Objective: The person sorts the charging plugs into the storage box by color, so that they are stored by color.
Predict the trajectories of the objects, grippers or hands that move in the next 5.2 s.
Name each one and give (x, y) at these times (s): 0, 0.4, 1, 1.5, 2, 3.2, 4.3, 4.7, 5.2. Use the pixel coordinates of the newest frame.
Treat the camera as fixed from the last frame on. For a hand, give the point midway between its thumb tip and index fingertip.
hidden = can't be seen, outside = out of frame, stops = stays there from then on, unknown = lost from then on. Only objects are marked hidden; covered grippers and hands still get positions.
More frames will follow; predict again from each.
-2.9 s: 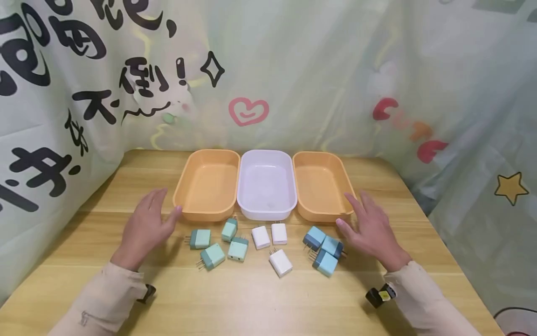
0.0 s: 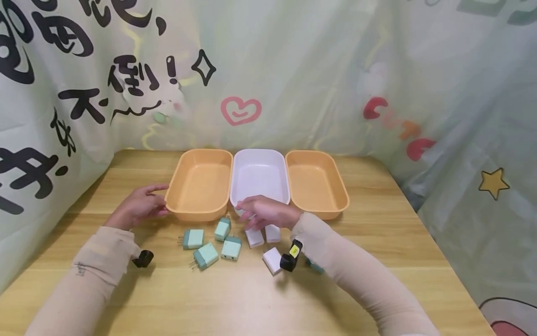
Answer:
green charging plug: (222, 229) (222, 229) (222, 230) (220, 231) (223, 233) (221, 215) (203, 193) (198, 191) (200, 195)
right hand: (242, 208) (230, 214) (224, 216) (220, 217) (220, 220) (221, 211) (205, 188) (200, 187) (201, 192)

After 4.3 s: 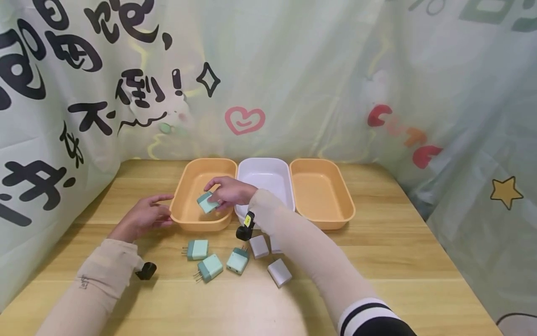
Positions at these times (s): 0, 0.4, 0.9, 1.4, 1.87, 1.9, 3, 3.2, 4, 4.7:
right hand: (209, 197) (205, 196) (205, 201) (206, 197) (207, 188) (207, 187) (228, 205) (231, 216) (230, 241) (235, 259)

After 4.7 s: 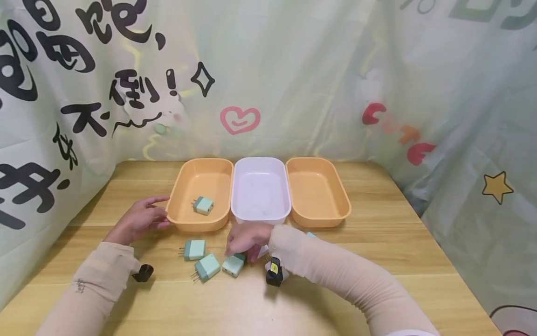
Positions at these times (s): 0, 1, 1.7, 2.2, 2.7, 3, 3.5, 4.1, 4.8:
green charging plug: (233, 265) (226, 241) (216, 204) (212, 190) (212, 187) (212, 186) (213, 184) stops
right hand: (232, 258) (227, 236) (220, 199) (218, 185) (218, 183) (217, 183) (220, 181) (223, 184) (221, 205)

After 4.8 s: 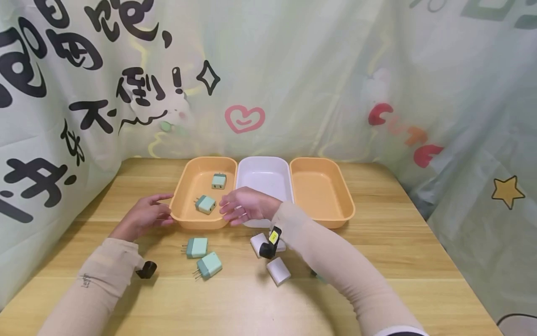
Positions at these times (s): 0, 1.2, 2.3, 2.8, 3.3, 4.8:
green charging plug: (209, 265) (209, 265) (209, 264) (212, 258) (212, 242) (212, 189)
right hand: (224, 203) (215, 255) (215, 265) (215, 258) (214, 240) (219, 185)

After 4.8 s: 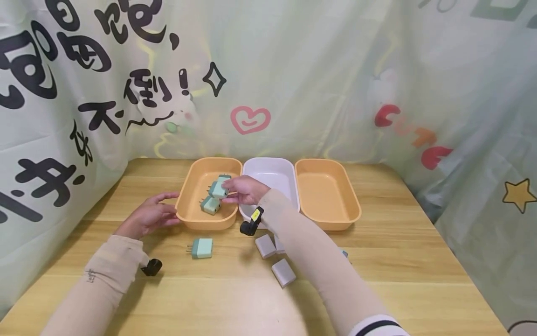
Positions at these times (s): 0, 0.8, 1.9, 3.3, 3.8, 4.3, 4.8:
right hand: (224, 185) (224, 184) (228, 183) (210, 224) (206, 238) (205, 240) (205, 247)

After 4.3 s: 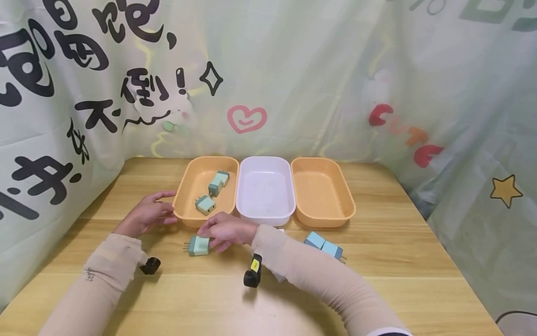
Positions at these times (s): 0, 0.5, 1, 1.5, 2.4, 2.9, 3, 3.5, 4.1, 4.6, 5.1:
green charging plug: (199, 245) (198, 246) (196, 251) (196, 252) (198, 243) (198, 224) (199, 220) (207, 203) (219, 195) stops
right hand: (202, 237) (202, 244) (202, 251) (202, 258) (196, 241) (198, 221) (199, 216) (209, 198) (222, 189) stops

